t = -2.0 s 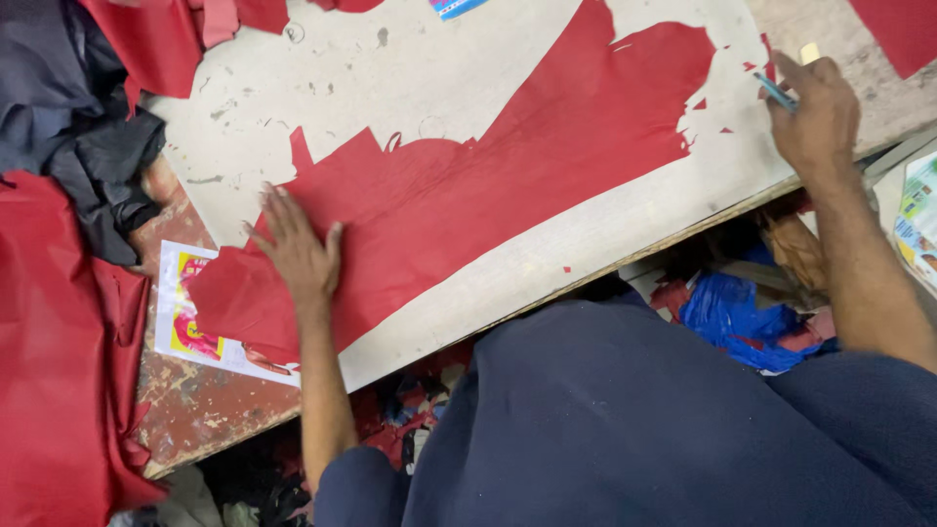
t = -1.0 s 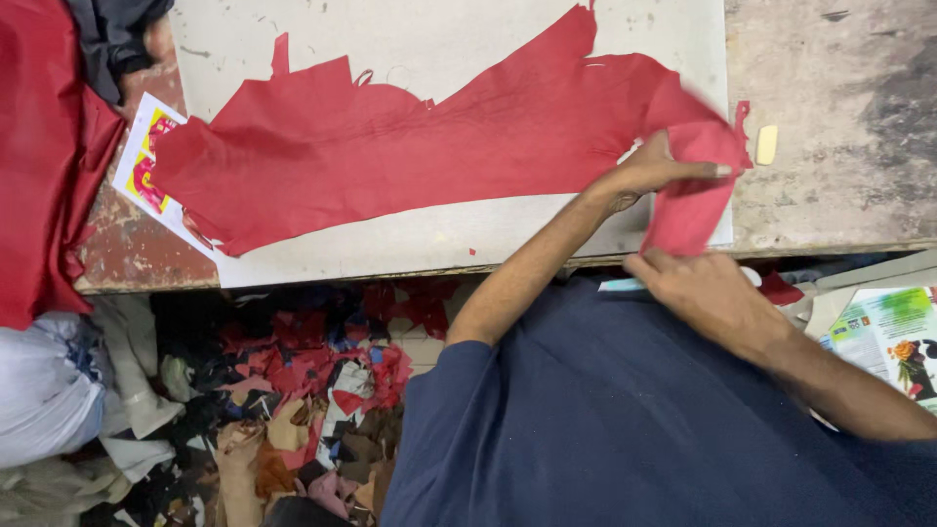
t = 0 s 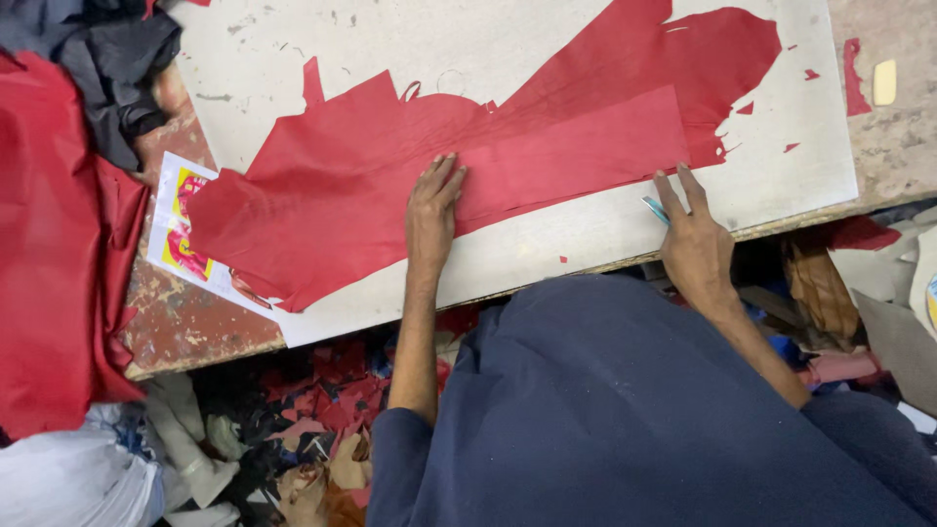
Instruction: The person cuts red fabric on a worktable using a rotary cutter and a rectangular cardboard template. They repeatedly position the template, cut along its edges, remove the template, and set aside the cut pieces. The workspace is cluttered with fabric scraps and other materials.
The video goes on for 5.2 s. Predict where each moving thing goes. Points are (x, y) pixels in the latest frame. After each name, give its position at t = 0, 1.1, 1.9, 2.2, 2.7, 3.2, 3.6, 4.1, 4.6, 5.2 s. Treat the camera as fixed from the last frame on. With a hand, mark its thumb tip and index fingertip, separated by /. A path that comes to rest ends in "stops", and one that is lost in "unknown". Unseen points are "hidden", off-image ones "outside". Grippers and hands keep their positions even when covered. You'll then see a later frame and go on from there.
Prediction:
blue-handled cutting knife: (657, 212) (620, 224) (712, 147) (643, 215) (648, 204) (648, 202) (671, 215) (702, 126) (678, 111) (719, 211)
red rectangular template: (568, 155) (618, 152) (572, 165) (574, 167) (582, 168) (581, 166) (579, 157) stops
left hand: (454, 192)/(461, 169) (604, 131)/(615, 120) (460, 185)/(442, 155) (463, 196)/(463, 174) (470, 204)/(467, 180) (464, 200)/(464, 177) (471, 183)/(467, 152) (673, 152)/(673, 97) (660, 139)/(672, 91) (637, 150)/(643, 91)
right hand: (682, 222)/(661, 173) (584, 222)/(600, 202) (694, 153)/(710, 131) (666, 225)/(653, 180) (668, 219)/(659, 174) (668, 216)/(659, 171) (661, 220)/(686, 183) (698, 135)/(709, 113) (680, 116)/(682, 98) (729, 217)/(727, 196)

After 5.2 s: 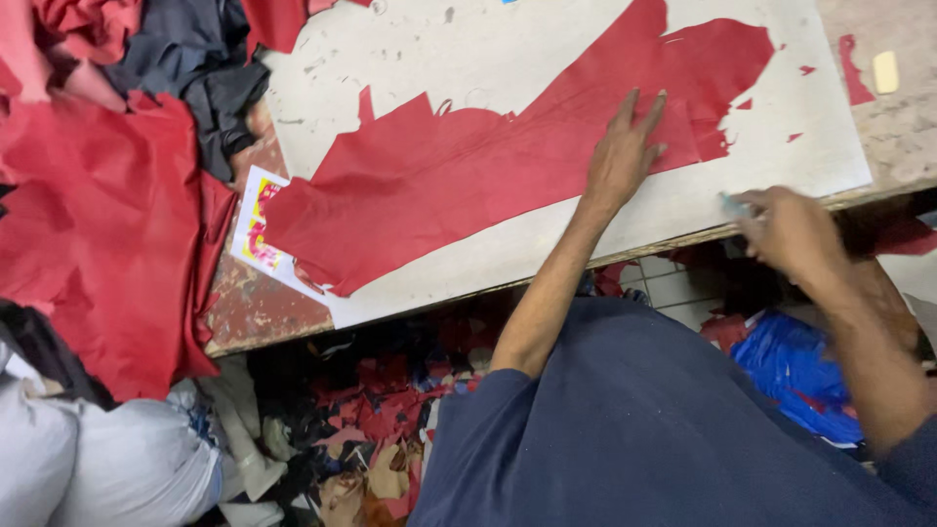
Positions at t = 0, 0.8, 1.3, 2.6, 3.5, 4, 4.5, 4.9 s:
blue-handled cutting knife: (735, 206) (508, 156) (545, 149) (501, 187) (590, 222) (736, 192) (878, 139) (856, 83)
red rectangular template: (593, 149) (593, 149) (593, 149) (593, 149) (598, 167) (595, 82) outside outside
wide red leather rectangle: hidden hidden hidden hidden (610, 171) (589, 105) outside outside
left hand: (652, 154)/(653, 100) (506, 184)/(480, 140) (497, 188)/(481, 151) (473, 159)/(483, 138) (526, 191)/(513, 171) (604, 1)/outside unknown
right hand: (745, 212)/(742, 192) (529, 151)/(517, 148) (533, 164)/(522, 155) (501, 194)/(502, 178) (585, 233)/(591, 215) (733, 196)/(740, 176) (870, 147)/(885, 118) (854, 90)/(862, 72)

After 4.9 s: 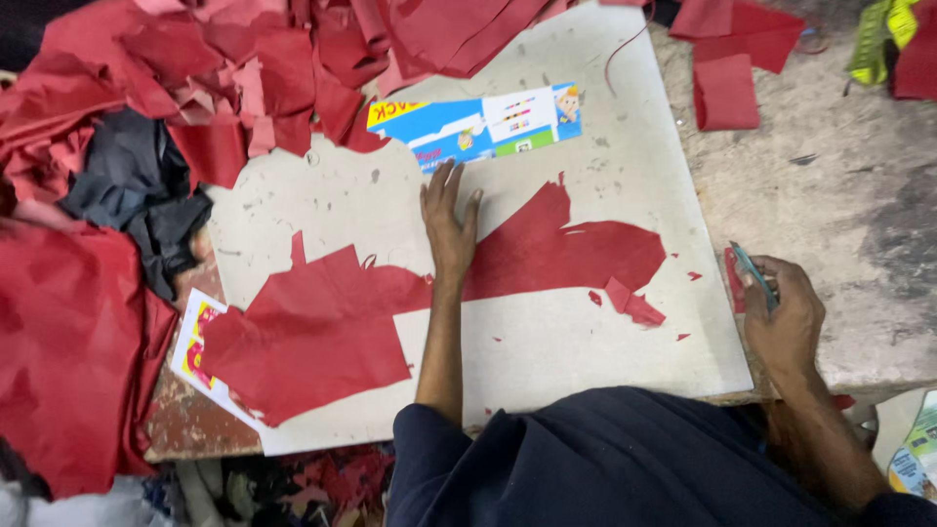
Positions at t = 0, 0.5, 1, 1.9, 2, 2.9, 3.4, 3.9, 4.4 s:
large irregular red leather piece: (351, 315) (351, 315) (351, 315) (334, 322) (337, 322) (404, 330) (492, 386) (477, 401) (477, 401)
blue-handled cutting knife: (754, 274) (599, 263) (508, 180) (442, 259) (452, 247) (590, 215) (772, 336) (602, 352) (509, 332)
left hand: (470, 194)/(452, 164) (355, 320)/(317, 322) (359, 318)/(323, 319) (293, 370)/(262, 371) (294, 369)/(267, 366) (350, 364)/(302, 356) (449, 410)/(397, 398) (592, 347)/(580, 294) (488, 344)/(451, 288)
right hand: (752, 281)/(759, 264) (577, 276)/(556, 271) (495, 188)/(481, 190) (439, 266)/(454, 239) (452, 257)/(466, 245) (584, 231)/(586, 217) (746, 346)/(781, 333) (614, 362)/(590, 347) (489, 337)/(484, 333)

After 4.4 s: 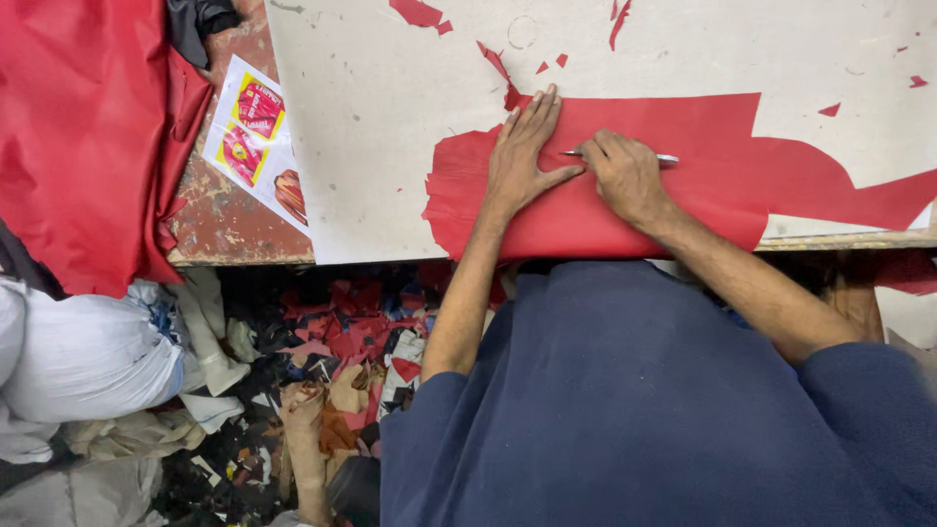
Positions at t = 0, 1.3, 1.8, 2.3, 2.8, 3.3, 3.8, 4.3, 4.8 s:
large irregular red leather piece: (644, 173) (644, 173) (644, 173) (644, 173) (644, 173) (639, 205) (657, 96) (641, 82) (641, 82)
blue-handled cutting knife: (618, 155) (761, 116) (666, 173) (586, 186) (712, 104) (793, 166) outside (851, 104) (737, 105)
left hand: (584, 172)/(557, 94) (554, 124)/(554, 95) (559, 110)/(560, 95) (565, 112)/(563, 91) (564, 99)/(550, 85) (526, 128)/(507, 117) (526, 3)/outside (581, 169)/(555, 106) (658, 152)/(627, 81)
right hand: (590, 160)/(587, 154) (754, 125)/(765, 119) (671, 174)/(678, 173) (577, 187)/(582, 174) (713, 106)/(731, 89) (775, 186)/(815, 150) outside (834, 114)/(855, 87) (699, 115)/(691, 111)

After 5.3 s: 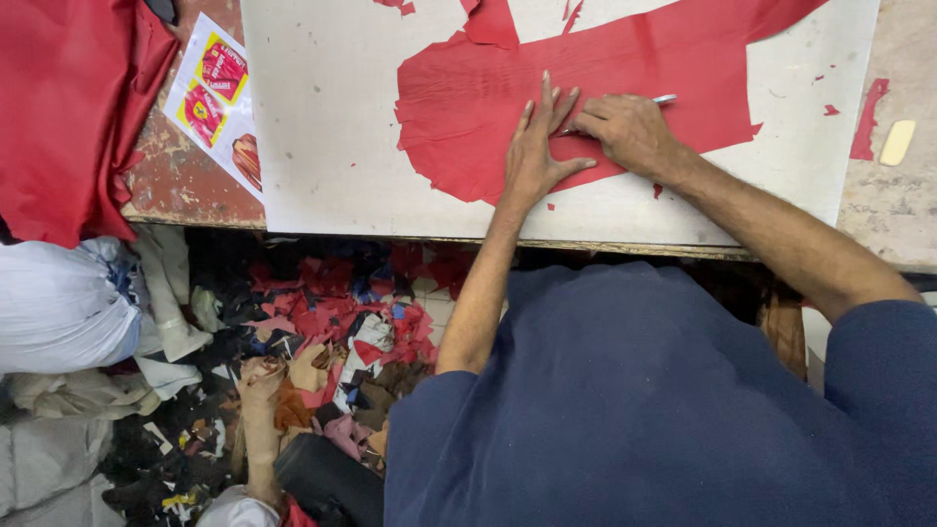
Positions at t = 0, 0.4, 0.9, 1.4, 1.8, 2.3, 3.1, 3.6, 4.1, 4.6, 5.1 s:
large irregular red leather piece: (586, 81) (586, 81) (586, 81) (586, 81) (586, 81) (586, 81) (560, 84) stops
blue-handled cutting knife: (618, 116) (624, 111) (847, 85) (573, 155) (619, 173) (581, 175) (522, 178) (509, 214) (559, 146) (483, 110) (507, 121)
narrow red leather strip: hidden hidden hidden hidden (674, 142) (830, 59) hidden hidden hidden hidden hidden
left hand: (600, 166)/(551, 72) (593, 171)/(540, 74) (576, 160)/(547, 77) (537, 128)/(549, 76) (552, 125)/(558, 79) (446, 116)/(417, 78) (439, 62)/(443, 54) (459, 63)/(430, 24) (539, 179)/(546, 115) (462, 142)/(439, 35) (456, 144)/(426, 32)
right hand: (591, 130)/(581, 126) (579, 138)/(574, 131) (818, 100)/(806, 97) (574, 168)/(578, 153) (640, 195)/(627, 171) (773, 115)/(777, 96) (498, 183)/(481, 150) (506, 219)/(495, 191) (570, 154)/(561, 136) (463, 106)/(455, 97) (487, 130)/(480, 116)

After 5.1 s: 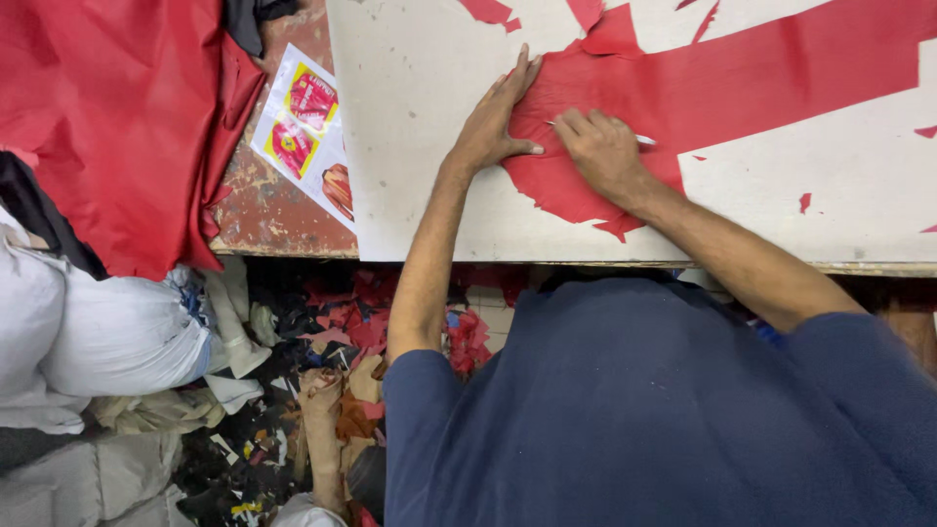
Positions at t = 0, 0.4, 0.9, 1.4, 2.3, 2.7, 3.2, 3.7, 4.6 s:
blue-handled cutting knife: (603, 132) (822, 241) (563, 175) (613, 229) (700, 188) (721, 196) (571, 178) (562, 176) (746, 202)
left hand: (546, 159)/(522, 47) (539, 155)/(534, 51) (532, 181)/(518, 98) (529, 144)/(552, 133) (605, 191)/(610, 145) (623, 223)/(629, 159) (546, 183)/(528, 98) (539, 179)/(512, 91) (592, 199)/(618, 157)
right hand: (581, 143)/(574, 129) (792, 222)/(783, 214) (540, 166)/(539, 161) (584, 225)/(588, 206) (686, 191)/(712, 191) (697, 203)/(728, 196) (563, 180)/(556, 165) (537, 176)/(533, 166) (722, 220)/(699, 203)

